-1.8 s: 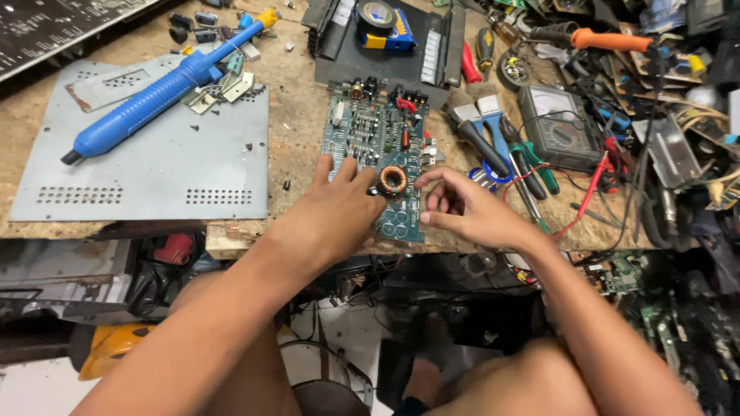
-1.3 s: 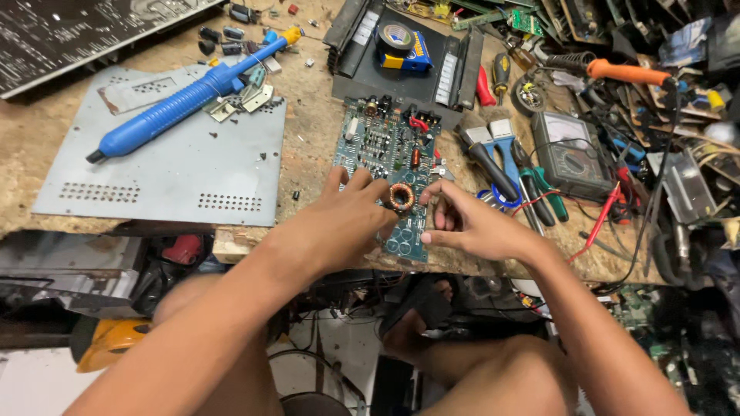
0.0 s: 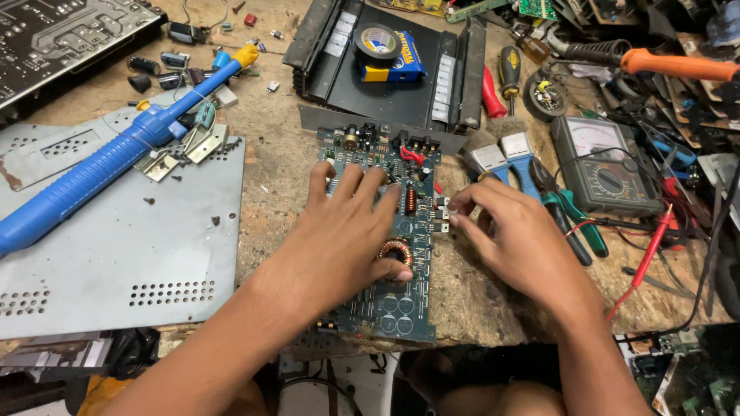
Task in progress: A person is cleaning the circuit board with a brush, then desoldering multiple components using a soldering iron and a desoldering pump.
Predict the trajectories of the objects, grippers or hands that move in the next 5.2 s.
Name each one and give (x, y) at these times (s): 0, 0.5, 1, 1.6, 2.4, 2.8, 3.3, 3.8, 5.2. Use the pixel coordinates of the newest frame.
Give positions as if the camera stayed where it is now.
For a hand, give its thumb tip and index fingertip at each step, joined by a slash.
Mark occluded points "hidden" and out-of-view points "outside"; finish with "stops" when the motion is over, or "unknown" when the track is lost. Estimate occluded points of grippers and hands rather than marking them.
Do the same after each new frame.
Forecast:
blue-green circuit board: (379, 229) (376, 230) (377, 233) (385, 244) (405, 257) (401, 243) (374, 223) (349, 226) (411, 263)
left hand: (405, 276)/(388, 197) (399, 280)/(383, 210) (369, 225)/(403, 193) (415, 220)/(415, 194) (433, 223)/(432, 195) (408, 204)/(419, 177) (394, 190)/(390, 161) (368, 190)/(367, 150) (425, 232)/(418, 201)
right hand: (455, 223)/(455, 215) (445, 235)/(413, 207) (444, 217)/(451, 221) (459, 216)/(464, 223) (484, 244)/(491, 212) (464, 240)/(463, 194) (449, 287)/(420, 224) (427, 288)/(398, 279) (502, 263)/(519, 259)

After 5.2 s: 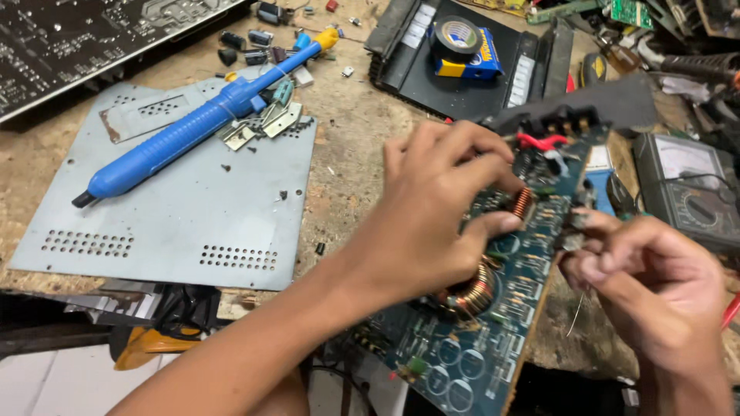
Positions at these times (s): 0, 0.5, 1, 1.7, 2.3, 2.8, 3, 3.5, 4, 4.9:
blue-green circuit board: (491, 260) (495, 246) (435, 198) (415, 220) (436, 237) (402, 259) (399, 257) (398, 255) (398, 262) (397, 263)
left hand: (517, 229)/(515, 195) (551, 356)/(514, 199) (403, 290)/(444, 168) (321, 163)/(357, 127) (329, 164)/(321, 136) (319, 186)/(307, 157) (331, 189)/(305, 157) (414, 242)/(407, 227) (412, 255)/(418, 216) (400, 352)/(409, 187)
right hand: (592, 275)/(612, 273) (578, 274)/(587, 256) (562, 139)/(600, 75) (612, 105)/(580, 121) (617, 179)/(599, 199) (523, 219)/(526, 231) (523, 221)/(518, 218) (590, 233)/(591, 214) (614, 252)/(618, 226) (456, 171)/(494, 183)

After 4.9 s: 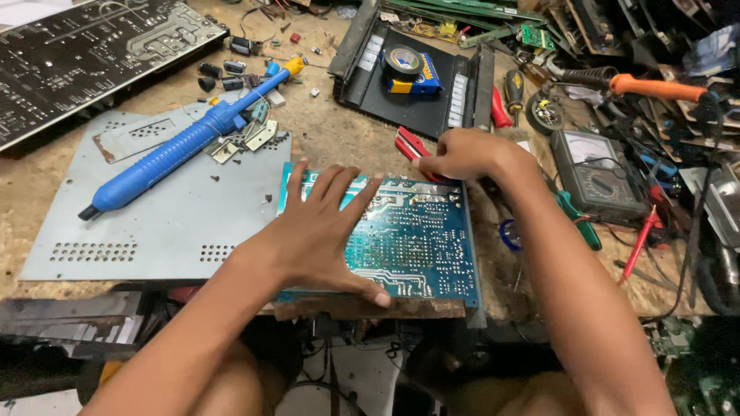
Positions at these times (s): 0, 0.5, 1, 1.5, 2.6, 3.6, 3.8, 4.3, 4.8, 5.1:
blue-green circuit board: (376, 236) (372, 252) (405, 211) (394, 219) (394, 168) (384, 180) (386, 180) stops
red utility knife: (419, 154) (548, 76) (580, 191) (513, 155) (543, 192) (512, 185) stops
left hand: (385, 305)/(379, 177) (377, 330)/(374, 191) (382, 288)/(414, 148) (382, 286)/(391, 156) (396, 243)/(399, 100) (382, 120)/(382, 128) (384, 119)/(383, 128) (382, 110)/(387, 120) stops
right hand: (415, 164)/(446, 172) (517, 69)/(514, 57) (494, 170)/(510, 158) (439, 158)/(444, 155) (476, 149)/(483, 144) (443, 145)/(454, 144) stops

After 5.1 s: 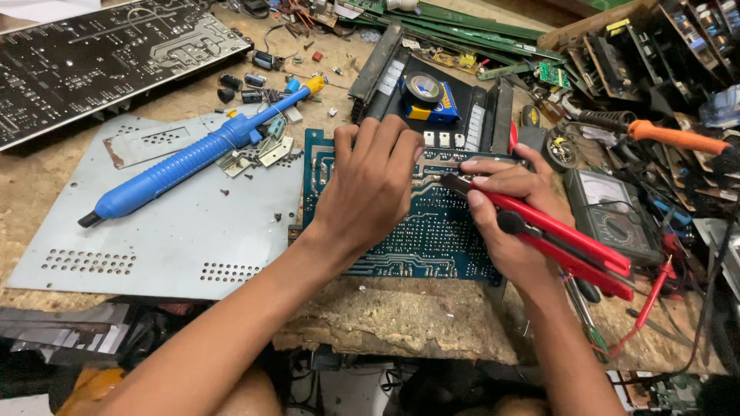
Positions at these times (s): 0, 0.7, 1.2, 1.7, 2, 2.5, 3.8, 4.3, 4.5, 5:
blue-green circuit board: (407, 209) (408, 210) (410, 202) (408, 202) (408, 202) (408, 202) (409, 203) (409, 202) (407, 203) (406, 228)
red utility knife: (546, 237) (576, 235) (563, 245) (562, 242) (566, 242) (567, 242) (566, 241) (570, 242) (567, 240) (696, 257)
left hand: (408, 145)/(412, 153) (444, 168)/(413, 151) (447, 161)/(421, 142) (448, 161)/(421, 144) (448, 160)/(420, 143) (448, 160)/(420, 145) (446, 160)/(420, 145) (447, 161)/(420, 144) (445, 162)/(418, 145) (432, 162)/(405, 163)
right hand: (468, 189)/(483, 191) (514, 181)/(523, 183) (509, 187)/(514, 185) (507, 187)/(512, 186) (506, 187)/(514, 189) (507, 186)/(514, 185) (505, 188)/(512, 187) (507, 188)/(515, 190) (499, 188)/(507, 190) (627, 207)/(657, 203)

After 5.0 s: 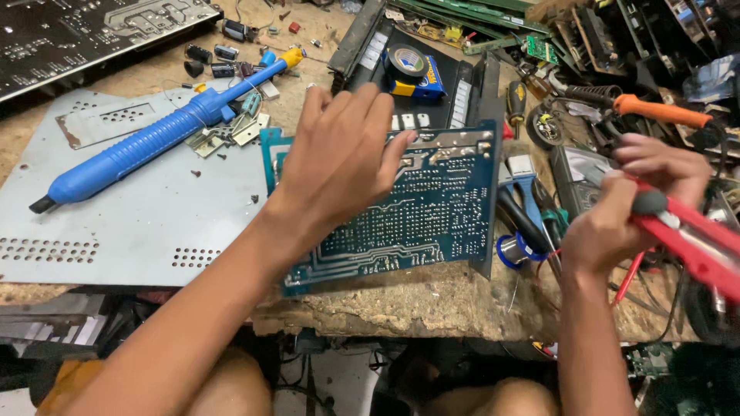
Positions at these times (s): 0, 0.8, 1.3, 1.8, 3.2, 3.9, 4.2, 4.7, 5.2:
blue-green circuit board: (387, 206) (353, 231) (374, 224) (385, 227) (415, 224) stops
red utility knife: (676, 229) (506, 178) (514, 189) stops
orange-handled soldering iron: (632, 105) (632, 105) (632, 105) (632, 105) (632, 105) (632, 105) (632, 105) (684, 102) (660, 148)
left hand: (413, 135)/(385, 136) (350, 166)/(319, 171) (343, 166)/(318, 190) (365, 192)/(328, 200) (393, 192)/(362, 196) (551, 199)/(544, 179) (596, 176)/(609, 153) (593, 166)/(598, 136) (460, 101)/(454, 82)
right hand: (612, 179)/(643, 173) (504, 190)/(526, 172) (482, 191)/(494, 179) (449, 220)/(466, 215) (549, 176)/(552, 160) (600, 188)/(603, 176) (668, 144)/(674, 136) outside/(733, 111) (707, 162)/outside

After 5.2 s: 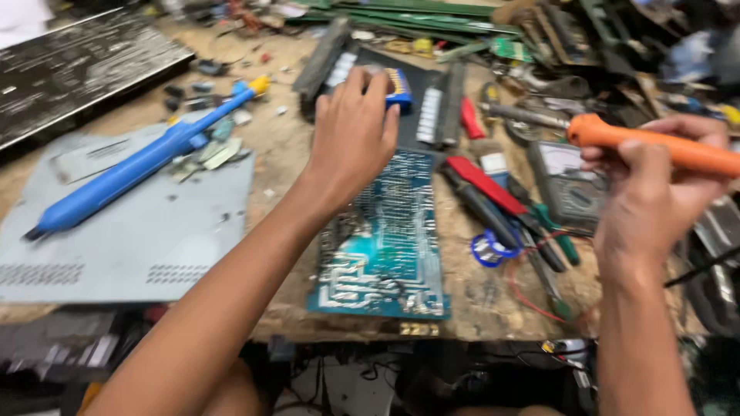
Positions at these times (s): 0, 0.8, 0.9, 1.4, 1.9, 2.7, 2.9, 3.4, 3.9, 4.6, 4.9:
orange-handled soldering iron: (601, 133) (579, 169) (598, 174) (634, 190) (690, 189) (514, 159) (523, 151) (483, 189) (463, 205) stops
blue solder wire spool: (494, 246) (494, 246) (494, 246) (501, 243) (506, 176) (381, 155) (318, 127) (272, 155) (282, 167) stops
left hand: (395, 108)/(387, 91) (406, 186)/(397, 193) (470, 252)/(456, 238) (505, 262)/(481, 245) (535, 205)/(511, 173) (398, 187)/(353, 144) (336, 152)/(290, 122) (293, 176)/(255, 139) (294, 194)/(271, 152) stops
right hand: (631, 141)/(665, 134) (602, 183)/(605, 183) (619, 188)/(631, 190) (668, 205)/(680, 211) (670, 205)/(683, 204) (469, 190)/(481, 189) (518, 179)/(515, 166) (487, 188)/(496, 189) (469, 201)/(474, 203) stops

